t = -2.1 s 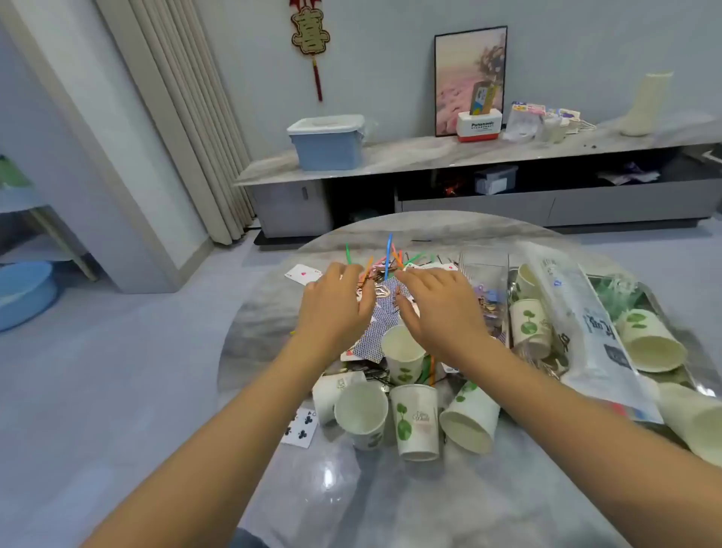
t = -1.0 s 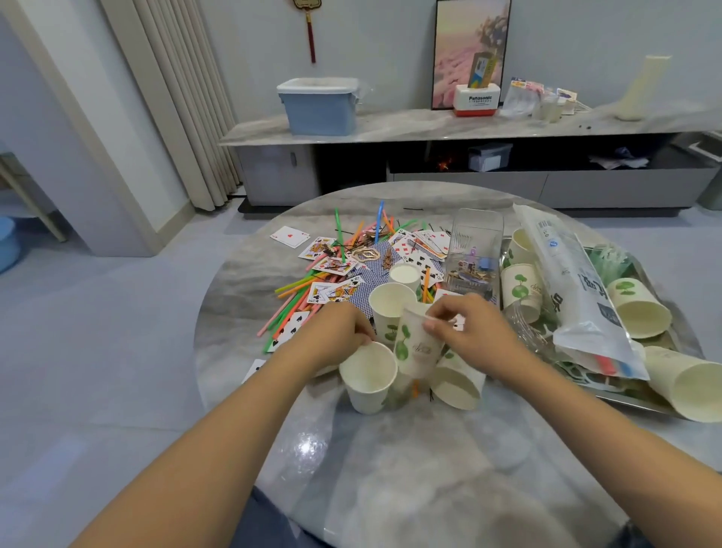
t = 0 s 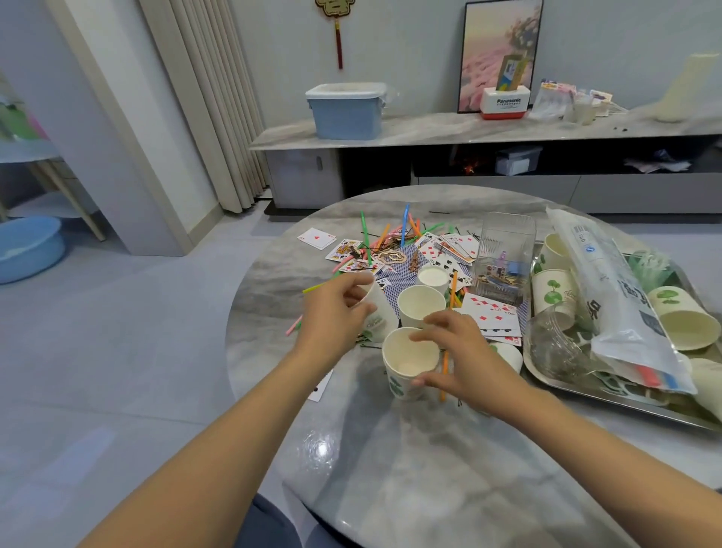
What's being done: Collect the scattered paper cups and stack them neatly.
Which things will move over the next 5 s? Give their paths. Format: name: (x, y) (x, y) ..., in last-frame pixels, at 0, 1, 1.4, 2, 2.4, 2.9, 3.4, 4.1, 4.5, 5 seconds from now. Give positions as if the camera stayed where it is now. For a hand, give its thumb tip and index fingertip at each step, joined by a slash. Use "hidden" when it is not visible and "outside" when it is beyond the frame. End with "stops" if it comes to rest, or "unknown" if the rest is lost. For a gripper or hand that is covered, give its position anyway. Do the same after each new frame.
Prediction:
white paper cup with green leaves: (406, 382) (406, 382) (406, 382) (406, 382) (406, 382) (406, 382) (406, 382) (423, 313) (384, 279) (395, 283)
white paper cup with green leaves: (411, 356) (433, 360) hidden hidden hidden hidden hidden hidden hidden hidden
white paper cup with green leaves: (376, 313) (422, 322) (436, 345) (430, 346) (430, 346) hidden hidden hidden hidden hidden
white paper cup with green leaves: (421, 306) (421, 306) (421, 306) (420, 305) (411, 267) (438, 341) (439, 354) hidden hidden hidden
white paper cup with green leaves: (503, 362) (503, 362) (503, 362) (503, 362) (491, 368) (515, 357) (477, 304) (435, 277) (398, 254) (422, 268)
white paper cup with green leaves: (433, 279) (433, 279) (433, 279) (433, 279) (433, 279) (433, 279) (433, 279) (433, 279) (432, 284) (457, 267)
left hand: (369, 304)/(371, 277) (418, 324)/(432, 307) (440, 360)/(447, 353) (406, 296)/(398, 290) (380, 258)/(383, 249) (414, 313)/(422, 310) (401, 315)/(425, 318) (441, 323)/(421, 279) (405, 306)/(379, 268) (410, 317)/(399, 268)
right hand: (410, 379)/(408, 334) (450, 320)/(444, 345) (453, 319)/(437, 311) (458, 328)/(456, 328) (462, 370)/(462, 351) (509, 333)/(505, 329) (489, 286)/(480, 279) (456, 277)/(442, 279) (417, 297)/(439, 267) (445, 301)/(450, 255)

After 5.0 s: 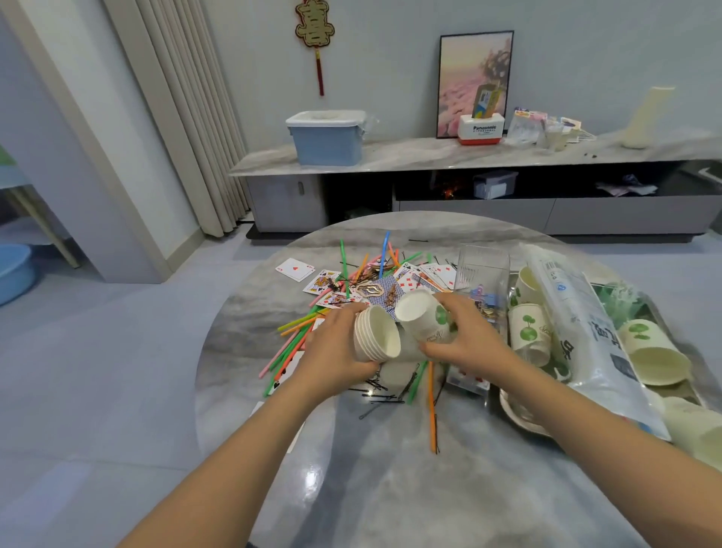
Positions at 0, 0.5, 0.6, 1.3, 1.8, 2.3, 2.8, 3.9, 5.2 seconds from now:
white paper cup with green leaves: (359, 339) (402, 358) (412, 349) (443, 352) (401, 332) (365, 326) (422, 347) (439, 352) (453, 341)
white paper cup with green leaves: (424, 318) (439, 363) (446, 349) (483, 345) (430, 317) (379, 308) (448, 335) (471, 336) hidden
white paper cup with green leaves: (529, 332) (529, 332) (529, 332) (529, 332) (529, 332) (529, 332) (522, 325) (527, 314) (467, 324)
white paper cup with green leaves: hidden hidden hidden hidden (587, 329) (587, 329) (587, 329) (587, 329) (571, 324)
white plastic straw packaging bag: (589, 339) (589, 339) (589, 339) (566, 333) (500, 303) (398, 310) (379, 306) stops
left hand: (381, 364)/(371, 310) (432, 385)/(420, 324) (441, 375)/(428, 316) (468, 372)/(452, 310) (424, 345)/(404, 290) (387, 339)/(369, 292) (444, 363)/(424, 308) (459, 371)/(441, 312) (479, 354)/(452, 304)
right hand: (418, 344)/(421, 296) (437, 367)/(435, 306) (439, 365)/(428, 324) (531, 347)/(565, 297) (493, 308)/(513, 269) (394, 295)/(412, 279) (504, 332)/(514, 304) (528, 289)/(536, 296) (560, 323)/(564, 312)

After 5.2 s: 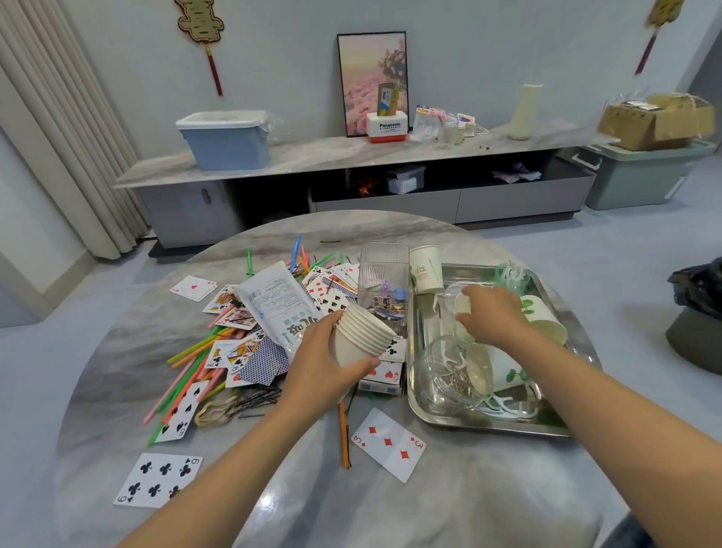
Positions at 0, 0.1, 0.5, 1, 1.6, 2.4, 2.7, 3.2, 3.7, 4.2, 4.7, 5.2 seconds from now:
white paper cup with green leaves: (351, 348) (353, 348) (359, 354) (369, 356) (391, 369) (388, 365) (389, 362) (455, 374) (468, 373) (452, 368) (445, 355) (416, 349)
white paper cup with green leaves: (468, 310) (477, 310) (407, 284) (390, 330) (417, 347) hidden hidden hidden hidden hidden hidden hidden
white paper cup with green leaves: (496, 368) (496, 368) (496, 368) (496, 368) (496, 368) (430, 308) (414, 330) (489, 345) (507, 342) (489, 330) (475, 316) (445, 311)
white paper cup with green leaves: (541, 321) (541, 321) (541, 321) (541, 321) (541, 321) (541, 321) (541, 321) (541, 321) (541, 321) (541, 321) (529, 310) (519, 309)
white paper cup with green leaves: (590, 397) (590, 397) (590, 397) (590, 397) (590, 397) (590, 397) (590, 397) (590, 397) (582, 386) (544, 346) (529, 326) (514, 315)
left hand: (380, 357)/(350, 308) (382, 359)/(353, 310) (387, 367)/(362, 314) (397, 369)/(373, 313) (416, 386)/(397, 326) (413, 378)/(393, 323) (418, 375)/(394, 322) (492, 393)/(458, 332) (502, 389)/(465, 328) (486, 380)/(450, 321) (477, 367)/(441, 310) (445, 363)/(412, 306)
right hand: (459, 310)/(463, 298) (472, 314)/(470, 318) (424, 268)/(420, 282) (399, 318)/(381, 332) (501, 391)/(475, 343) (410, 316)/(425, 270) (425, 315)/(409, 293) (541, 375)/(524, 343) (569, 350)/(557, 340) (560, 334)/(556, 318) (528, 316)/(531, 297) (524, 289)/(522, 292)

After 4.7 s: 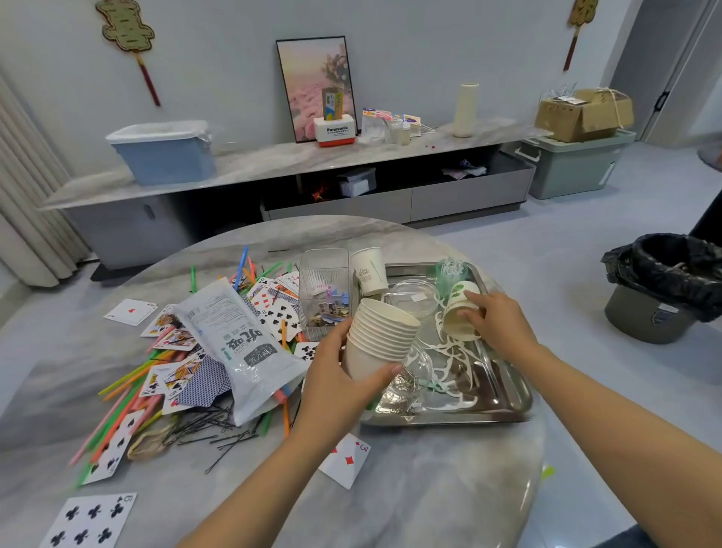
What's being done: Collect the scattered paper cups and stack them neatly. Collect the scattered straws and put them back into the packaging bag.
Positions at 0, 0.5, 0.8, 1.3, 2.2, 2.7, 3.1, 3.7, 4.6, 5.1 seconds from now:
white paper cup with green leaves: (370, 357) (344, 355) (302, 376) (290, 352) (276, 315) (248, 377) (259, 379) (312, 309) (53, 387) (32, 408)
white paper cup with green leaves: (369, 271) (369, 271) (369, 271) (369, 271) (363, 260) (266, 305) (268, 324) (325, 264) (22, 352) outside
white paper cup with green leaves: (388, 318) (360, 315) (313, 347) hidden hidden hidden hidden hidden hidden hidden
white paper cup with green leaves: (461, 303) (450, 303) (378, 292) (296, 318) hidden hidden hidden hidden hidden hidden
white paper cup with green leaves: (461, 319) (441, 309) (381, 284) (265, 310) (250, 247) hidden hidden hidden hidden hidden
left hand: (401, 366)/(364, 314) (371, 365)/(338, 312) (326, 392)/(300, 325) (315, 361)/(288, 315) (303, 319)/(273, 283) (278, 389)/(248, 333) (298, 386)/(274, 333) (339, 316)/(296, 262) (76, 389)/(25, 359) (53, 412)/(34, 403)
right hand: (461, 308)/(465, 290) (453, 283)/(453, 286) (410, 258)/(406, 261) (303, 290)/(297, 279) (368, 243)/(370, 249) (281, 289)/(286, 310) (265, 324)/(255, 296) (306, 284)/(318, 242) (49, 358)/(58, 340) (52, 380)/(72, 365)

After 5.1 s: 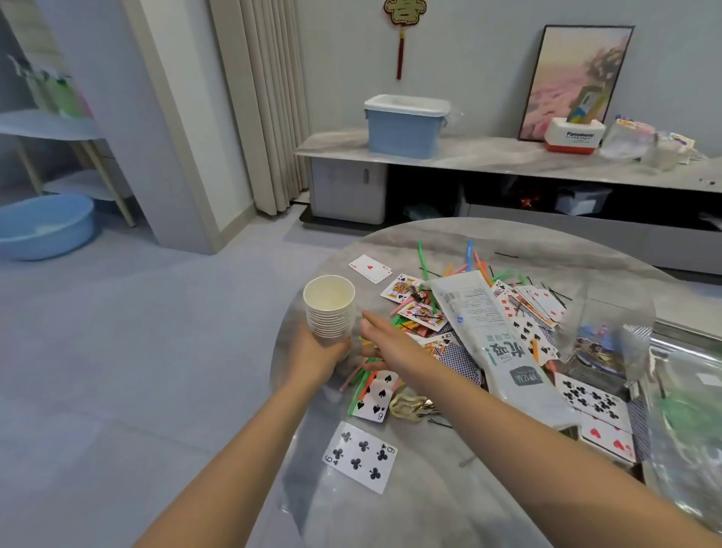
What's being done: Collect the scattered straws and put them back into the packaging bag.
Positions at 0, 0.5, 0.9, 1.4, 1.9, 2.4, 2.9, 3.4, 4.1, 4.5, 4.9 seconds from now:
white plastic straw packaging bag: (496, 345) (496, 345) (486, 336) (492, 357) (452, 344) (452, 335) (452, 335) (446, 332) (449, 335) (456, 340) (472, 338)
bunch of colorful straws: (559, 453) (559, 453) (559, 453) (559, 453) (559, 453) (546, 416) (551, 444) (617, 473) (673, 333) (661, 367) (654, 371)
left hand: (349, 345)/(342, 333) (439, 371)/(420, 383) (474, 371)/(465, 383) (512, 350)/(491, 345) (468, 340)/(452, 327) (467, 334)/(451, 318) (463, 333)/(448, 320) (458, 332)/(435, 320) (462, 336)/(444, 318) (467, 337)/(454, 327) (471, 322)/(484, 327)
right hand: (361, 320)/(361, 309) (476, 369)/(477, 346) (483, 402)/(518, 341) (539, 372)/(529, 352) (525, 402)/(544, 400) (542, 382)/(537, 376) (521, 416)/(524, 426) (553, 432)/(561, 443) (585, 331)/(582, 377) (598, 332)/(590, 372) (600, 327)/(595, 364)

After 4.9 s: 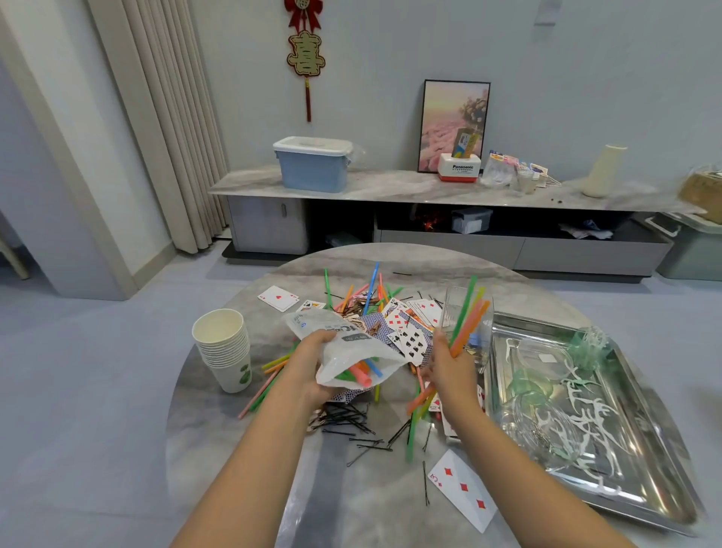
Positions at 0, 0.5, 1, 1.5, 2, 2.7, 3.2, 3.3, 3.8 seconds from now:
white plastic straw packaging bag: (344, 348) (338, 329) (343, 331) (338, 329) (343, 333) (338, 332) (341, 331) stops
bunch of colorful straws: (449, 353) (508, 323) (484, 327) (478, 323) (474, 330) (467, 333) (434, 333) (444, 338) (412, 340)
left hand: (341, 334)/(352, 337) (332, 319)/(349, 323) (339, 320)/(352, 323) (343, 326)/(352, 326) (346, 325)/(347, 325) (337, 327)/(345, 329) (352, 330)/(353, 329) stops
right hand: (438, 325)/(434, 355) (492, 301)/(481, 322) (464, 302)/(448, 326) (464, 310)/(452, 319) (463, 314)/(449, 323) (454, 310)/(434, 322) (407, 303)/(409, 282) (424, 302)/(423, 277) (399, 304)/(441, 285)

